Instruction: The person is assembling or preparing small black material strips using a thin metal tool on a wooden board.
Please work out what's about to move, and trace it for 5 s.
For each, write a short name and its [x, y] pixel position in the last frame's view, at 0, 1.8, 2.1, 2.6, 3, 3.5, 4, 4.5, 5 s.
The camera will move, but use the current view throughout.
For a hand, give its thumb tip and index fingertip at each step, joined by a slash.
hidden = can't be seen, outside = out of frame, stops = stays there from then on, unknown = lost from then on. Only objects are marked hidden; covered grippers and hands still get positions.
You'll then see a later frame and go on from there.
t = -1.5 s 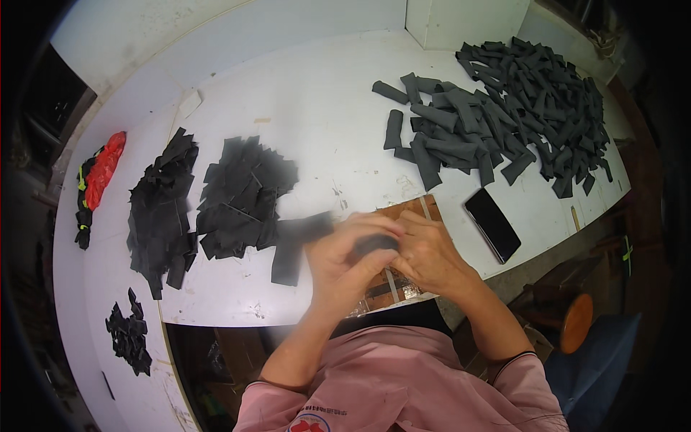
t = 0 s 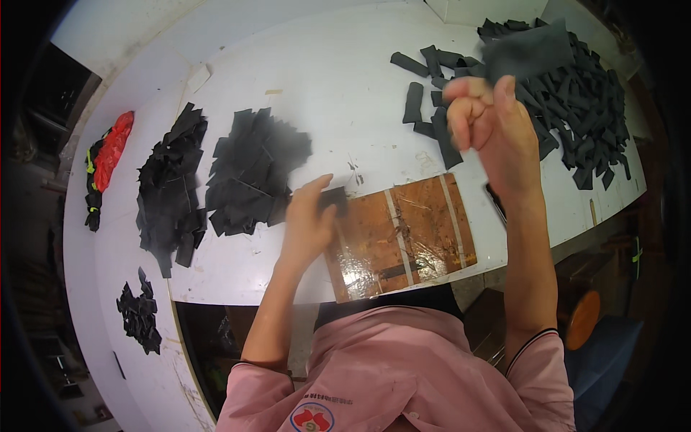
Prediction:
black fabric sleeve: [330, 202] [348, 232] [347, 234] [337, 259] [333, 256] [354, 293] [391, 291] [423, 254] [375, 210]
left hand: [332, 207]/[328, 180] [328, 277]/[326, 267] [326, 271]/[325, 264] [339, 279]/[336, 276] [329, 282]/[323, 261] [334, 304]/[344, 265] [380, 273]/[377, 263] [385, 232]/[419, 197] [354, 210]/[367, 185]
right hand: [485, 109]/[448, 124] [348, 236]/[337, 249] [344, 241]/[337, 256] [353, 280]/[352, 271] [351, 273]/[352, 272] [356, 264]/[359, 274] [396, 270]/[403, 269] [417, 212]/[423, 227] [383, 203]/[389, 221]

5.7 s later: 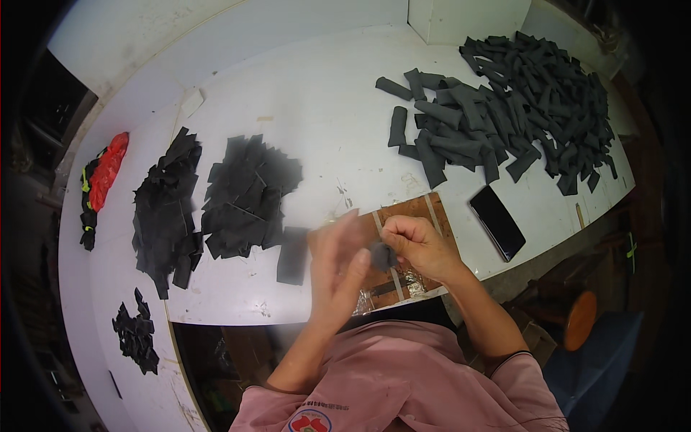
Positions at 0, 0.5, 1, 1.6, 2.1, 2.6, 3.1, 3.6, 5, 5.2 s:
black fabric sleeve: [381, 256] [381, 251] [388, 251] [370, 257] [476, 70] hidden hidden hidden hidden hidden
black fabric sleeve: [293, 256] [293, 256] [293, 256] [293, 256] [293, 251] [341, 265] [340, 264] [336, 259] [359, 314] [371, 298]
left hand: [365, 252]/[362, 225] [372, 252]/[374, 242] [395, 257]/[394, 244] [343, 256]/[350, 248] [288, 253]/[270, 243] [318, 264]/[313, 258] [303, 288]/[308, 281] [308, 289]/[308, 288] [345, 317]/[351, 284] [367, 292]/[360, 278]
right hand: [384, 237]/[386, 248] [386, 262]/[396, 252] [388, 258]/[391, 251] [375, 270]/[390, 263] [473, 111]/[439, 139] [324, 282]/[323, 270] [333, 272]/[329, 258] [335, 288]/[346, 279] [364, 295]/[364, 298] [379, 292]/[385, 288]

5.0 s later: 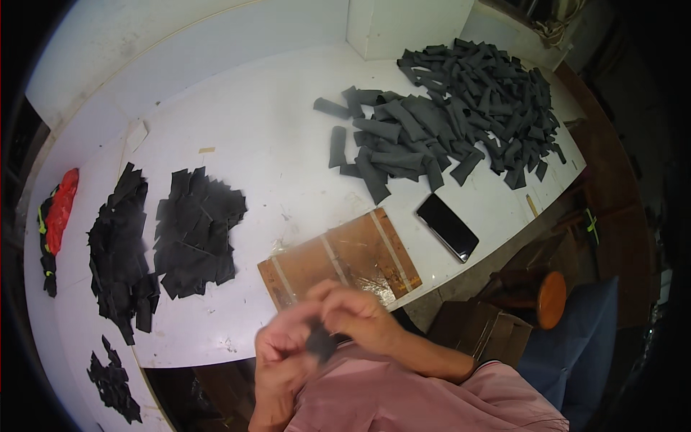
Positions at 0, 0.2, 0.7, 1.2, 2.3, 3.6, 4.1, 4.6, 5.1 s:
black fabric sleeve: [321, 341] [329, 325] [315, 311] [342, 281] [323, 279] hidden hidden hidden hidden
bunch of black fabric pieces: hidden hidden hidden hidden hidden [220, 207] [276, 247] stops
black fabric sleeve: hidden hidden hidden hidden hidden hidden [259, 229] [264, 233] [282, 301]
left hand: [307, 346]/[307, 313] [325, 319]/[315, 306] [291, 290]/[319, 254] [317, 276]/[312, 255] [290, 283]/[295, 267] [198, 224]/[199, 211] [263, 267]/[242, 243] [260, 240]/[254, 247] [268, 303]/[268, 295]
right hand: [322, 323]/[323, 325] [336, 317]/[341, 313] [329, 266]/[332, 279] [337, 261]/[338, 267] [336, 288]/[347, 276] [376, 244]/[371, 258] [377, 248]/[372, 261] [339, 302]/[342, 305] [290, 292]/[279, 290]

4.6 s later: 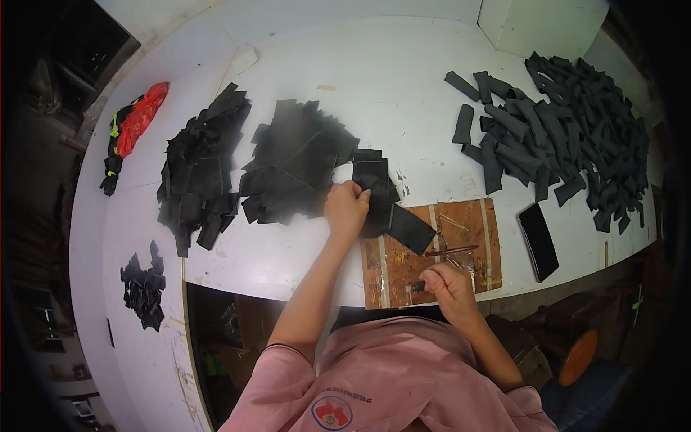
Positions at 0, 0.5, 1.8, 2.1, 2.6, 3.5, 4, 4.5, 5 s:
black fabric sleeve: [370, 184] [383, 255] [377, 254] [367, 261] [372, 259] [372, 259] [391, 259] [395, 258] [394, 275]
left hand: [363, 189]/[355, 195] [367, 253]/[368, 245] [367, 269]/[363, 264] [356, 266]/[353, 246] [365, 268]/[361, 260] [359, 269]/[358, 265] [373, 271]/[372, 251] [378, 271]/[378, 247] [386, 282]/[388, 266]
right hand: [428, 274]/[427, 279] [393, 249]/[381, 244] [381, 273]/[379, 266] [378, 267]/[381, 261] [382, 271]/[382, 268] [374, 277]/[380, 268] [400, 261]/[396, 257] [399, 247]/[395, 248] [406, 280]/[411, 281]

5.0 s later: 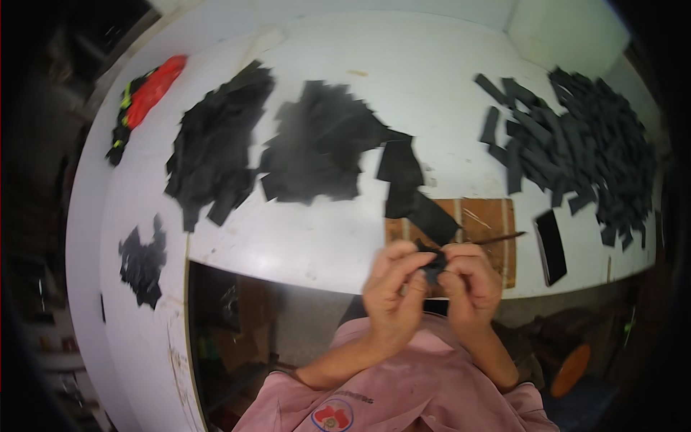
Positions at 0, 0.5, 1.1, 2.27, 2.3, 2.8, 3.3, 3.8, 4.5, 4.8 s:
black fabric sleeve: [433, 265] [479, 330] [472, 238] [493, 242] [490, 243] [487, 249] [580, 222] hidden hidden hidden
black fabric sleeve: hidden hidden hidden hidden hidden hidden hidden [379, 145] [409, 216] [405, 228]
left hand: [422, 272]/[429, 255] [467, 322]/[483, 282] [459, 218]/[487, 195] [507, 261]/[509, 251] [504, 259]/[507, 249] [499, 245]/[504, 229] [415, 179]/[418, 173] [388, 161]/[384, 159] [377, 219]/[380, 209] [382, 259]/[384, 239]
right hand: [444, 271]/[449, 272] [495, 310]/[494, 310] [497, 219]/[491, 235] [474, 256]/[481, 251] [474, 255]/[479, 251] [475, 258]/[483, 249] [556, 210]/[545, 215] [480, 264]/[470, 273] [413, 217]/[396, 216] [415, 222]/[400, 223]

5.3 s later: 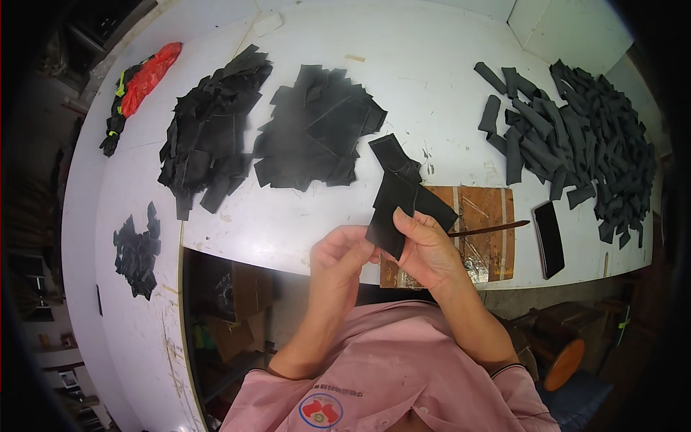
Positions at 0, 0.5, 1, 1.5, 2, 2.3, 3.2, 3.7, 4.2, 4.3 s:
black fabric sleeve: [393, 216] [398, 225] [392, 218] [403, 227] [417, 298] [466, 290] [467, 229] [467, 233] [467, 227] [466, 225]
left hand: [368, 243]/[372, 235] [388, 241]/[386, 234] [382, 224]/[377, 220] [390, 233]/[389, 219] [412, 300]/[424, 258] [455, 276]/[462, 261] [449, 221]/[465, 198] [472, 233]/[469, 200] [481, 229]/[481, 210] [496, 240]/[496, 219]
right hand: [400, 212]/[385, 210] [405, 236]/[415, 227] [411, 225]/[409, 219] [415, 222]/[409, 230] [425, 276]/[427, 274] [469, 274]/[480, 271] [474, 212]/[470, 227] [469, 219]/[467, 234] [459, 250]/[469, 234] [465, 248]/[474, 241]

